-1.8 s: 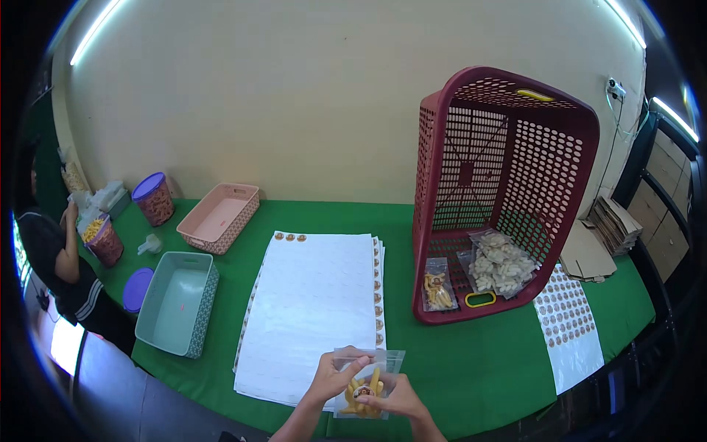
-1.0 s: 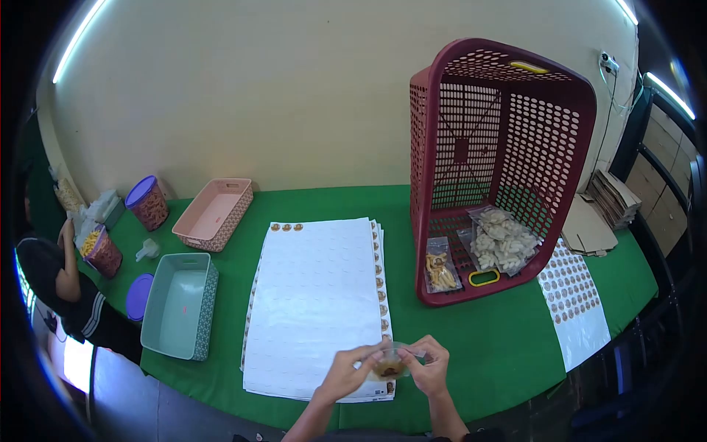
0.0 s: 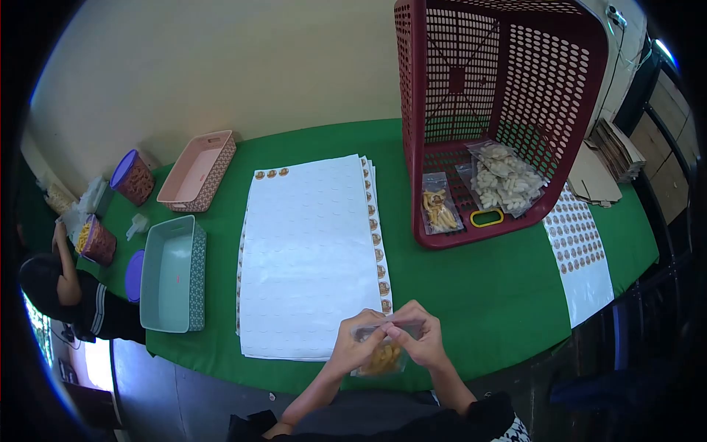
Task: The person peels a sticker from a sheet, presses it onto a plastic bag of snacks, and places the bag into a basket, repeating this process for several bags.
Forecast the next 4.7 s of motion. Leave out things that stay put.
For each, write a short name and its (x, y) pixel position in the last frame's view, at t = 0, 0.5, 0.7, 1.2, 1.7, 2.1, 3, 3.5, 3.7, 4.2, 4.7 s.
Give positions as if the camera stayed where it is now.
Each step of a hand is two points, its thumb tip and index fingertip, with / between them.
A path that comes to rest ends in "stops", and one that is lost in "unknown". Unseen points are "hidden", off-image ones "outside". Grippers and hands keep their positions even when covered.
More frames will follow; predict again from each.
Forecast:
clear bag of yellow snack sticks: (384, 350) (407, 316) (417, 303) (372, 315) (388, 291) (450, 193) (438, 206) stops
nearly empty white sticker sheet: (309, 257) (309, 257) (309, 257) (309, 257) (309, 257) (309, 257) (309, 257) (319, 281) (333, 306) (333, 299) (342, 305)
round logo sticker: (284, 171) (284, 171) (284, 171) (284, 171) (284, 171) (284, 171) (284, 171) (282, 190) (289, 211) (294, 207) (297, 217)
left hand: (384, 325)/(388, 323) (337, 301)/(338, 305) (354, 328)/(352, 303) (379, 323)/(367, 291) (365, 314)/(352, 283) (305, 320)/(292, 305) (311, 331)/(295, 316) (324, 364)/(309, 345) (336, 395)/(326, 375) (324, 309)/(310, 288) (327, 324)/(313, 303)
right hand: (391, 331)/(393, 316) (422, 315)/(431, 323) (439, 302)/(437, 308) (384, 325)/(393, 315) (411, 314)/(414, 292) (460, 207)/(467, 203) (409, 298)/(414, 283) (378, 373)/(376, 349) (399, 398)/(395, 375) (351, 335)/(354, 308) (315, 284)/(315, 264)

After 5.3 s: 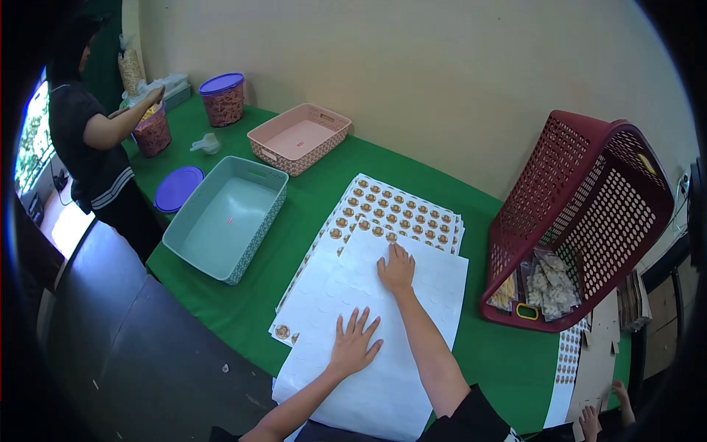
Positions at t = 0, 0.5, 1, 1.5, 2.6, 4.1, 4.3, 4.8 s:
nearly empty white sticker sheet: (379, 331) (379, 331) (379, 331) (379, 331) (384, 307) (382, 280) stops
round logo sticker: (391, 236) (392, 237) (394, 229) (421, 306) (447, 392) (445, 363) stops
left hand: (381, 342)/(377, 319) (382, 341)/(379, 319) (384, 340)/(379, 318) (384, 342)/(379, 319) (310, 337)/(301, 316) (420, 358)/(421, 339) stops
right hand: (382, 261)/(393, 245) (382, 260)/(393, 244) (382, 250)/(398, 228) (425, 310)/(428, 300) (443, 390)/(448, 390) (445, 365)/(449, 363) stops

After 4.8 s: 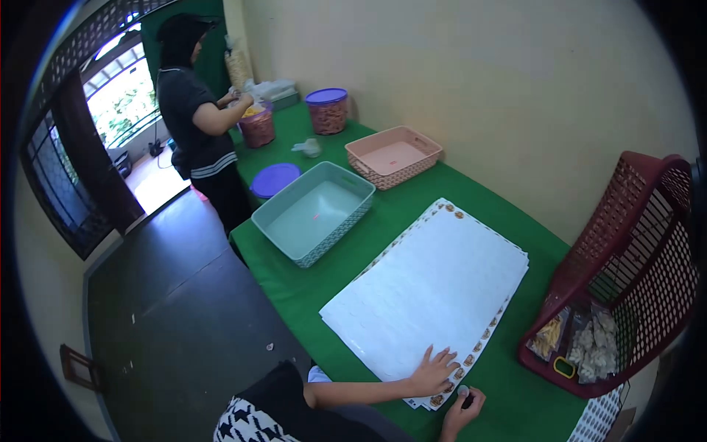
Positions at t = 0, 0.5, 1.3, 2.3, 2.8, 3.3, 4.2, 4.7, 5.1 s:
nearly empty white sticker sheet: (425, 298) (425, 298) (434, 300) (433, 297) (438, 279) (434, 279) (433, 300) stops
round logo sticker: (463, 390) (460, 382) (437, 384) (465, 368) (468, 376) (460, 388) (458, 389) (418, 400) (406, 389)
left hand: (447, 382)/(457, 362) (363, 299)/(351, 280) (344, 320)/(331, 302) (424, 399)/(442, 360) (415, 352)/(433, 333) (418, 334)/(430, 318) (421, 411)/(440, 373) (349, 332)/(332, 305) (340, 326)/(325, 302)
right hand: (465, 392)/(467, 392) (462, 385)/(470, 376) (435, 388)/(454, 377) (464, 371)/(471, 362) (469, 379)/(470, 372) (463, 388)/(456, 385) (460, 390)/(455, 384) (418, 401)/(444, 392) (406, 392)/(438, 390)

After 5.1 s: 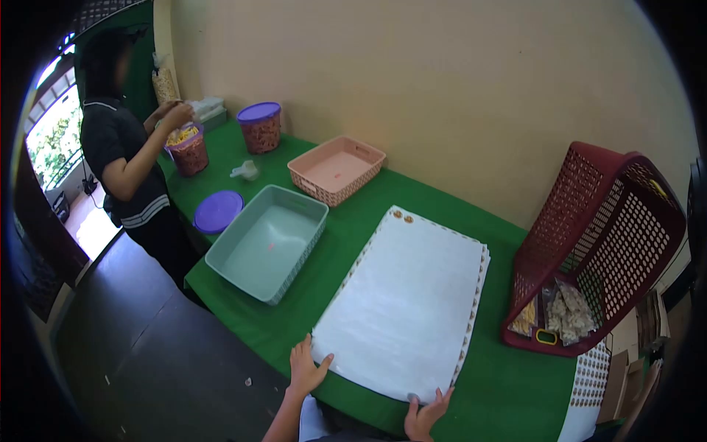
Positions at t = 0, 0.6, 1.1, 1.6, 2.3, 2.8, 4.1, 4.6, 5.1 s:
round logo sticker: (413, 398) (395, 352) (300, 323) (323, 308) outside outside (289, 330) (295, 299) (303, 311)
clear bag of yellow snack sticks: hidden (261, 219) (275, 234) (316, 280) outside outside (295, 312) (298, 281) (299, 297)
left hand: (331, 358)/(307, 337) (258, 277)/(254, 265) (279, 241)/(270, 239) (305, 312)/(319, 286) outside outside (288, 297)/(294, 296) (309, 263)/(313, 264) (314, 281)/(326, 282)
right hand: (414, 400)/(443, 390) (391, 356)/(395, 354) (303, 331)/(303, 326) (318, 325)/(319, 314) outside outside (289, 331)/(299, 322) (290, 301)/(308, 286) (328, 282)/(327, 276)

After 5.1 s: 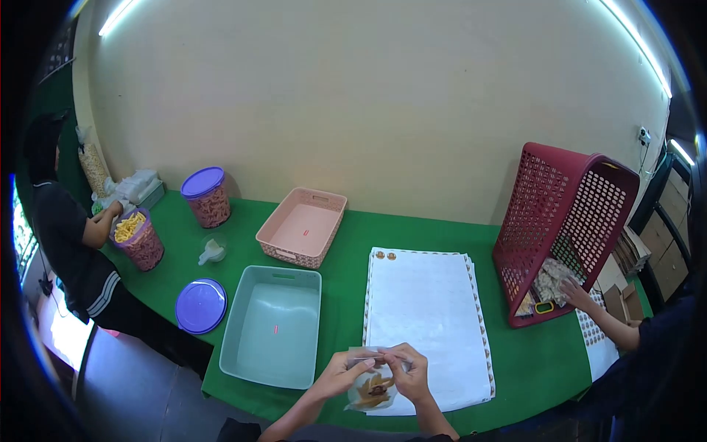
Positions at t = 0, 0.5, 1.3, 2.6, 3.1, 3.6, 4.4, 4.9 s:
round logo sticker: (377, 390) (366, 409) hidden hidden hidden (348, 390) (354, 385) hidden
clear bag of yellow snack sticks: (372, 382) (367, 400) (346, 361) (337, 370) (346, 350) (348, 383) (352, 378) (363, 347)
left hand: (375, 362)/(382, 358) (362, 380)/(367, 375) (355, 385)/(351, 353) (333, 357)/(332, 356) (347, 365)/(342, 343) (348, 368)/(349, 365) (331, 367)/(332, 364) (352, 378)/(350, 356)
right hand: (386, 357)/(381, 352) (379, 382)/(381, 382) (364, 389)/(355, 371) (368, 360)/(371, 361) (351, 382)/(349, 366) (358, 371)/(360, 367) (374, 369)/(377, 370) (353, 380)/(352, 369)

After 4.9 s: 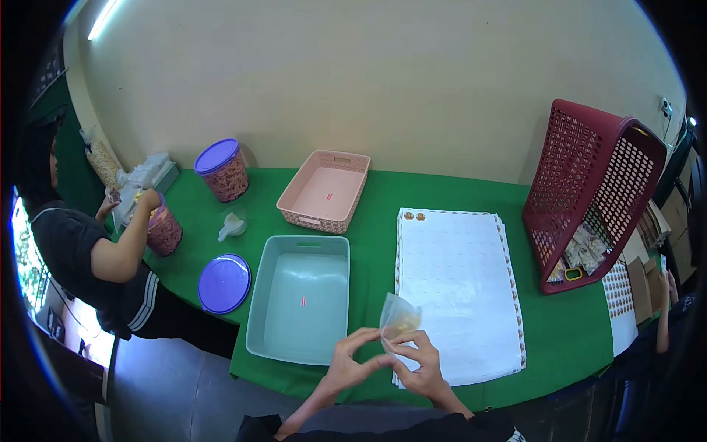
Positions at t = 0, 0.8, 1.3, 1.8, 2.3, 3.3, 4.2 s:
round logo sticker: hidden hidden hidden hidden (396, 363) (383, 317) hidden
clear bag of yellow snack sticks: (400, 322) (398, 360) (404, 363) (400, 324) (393, 354) (385, 308) (390, 327)
left hand: (389, 357)/(386, 331) (395, 365)/(398, 357) (380, 362)/(378, 358) (402, 356)/(392, 317) (382, 334)/(388, 326) (377, 310)/(375, 309) (394, 366)/(384, 314)
right hand: (390, 359)/(390, 348) (399, 363)/(403, 354) (423, 364)/(431, 362) (407, 349)/(395, 344) (402, 332)/(400, 328) (393, 304)/(383, 311) (396, 353)/(402, 313)

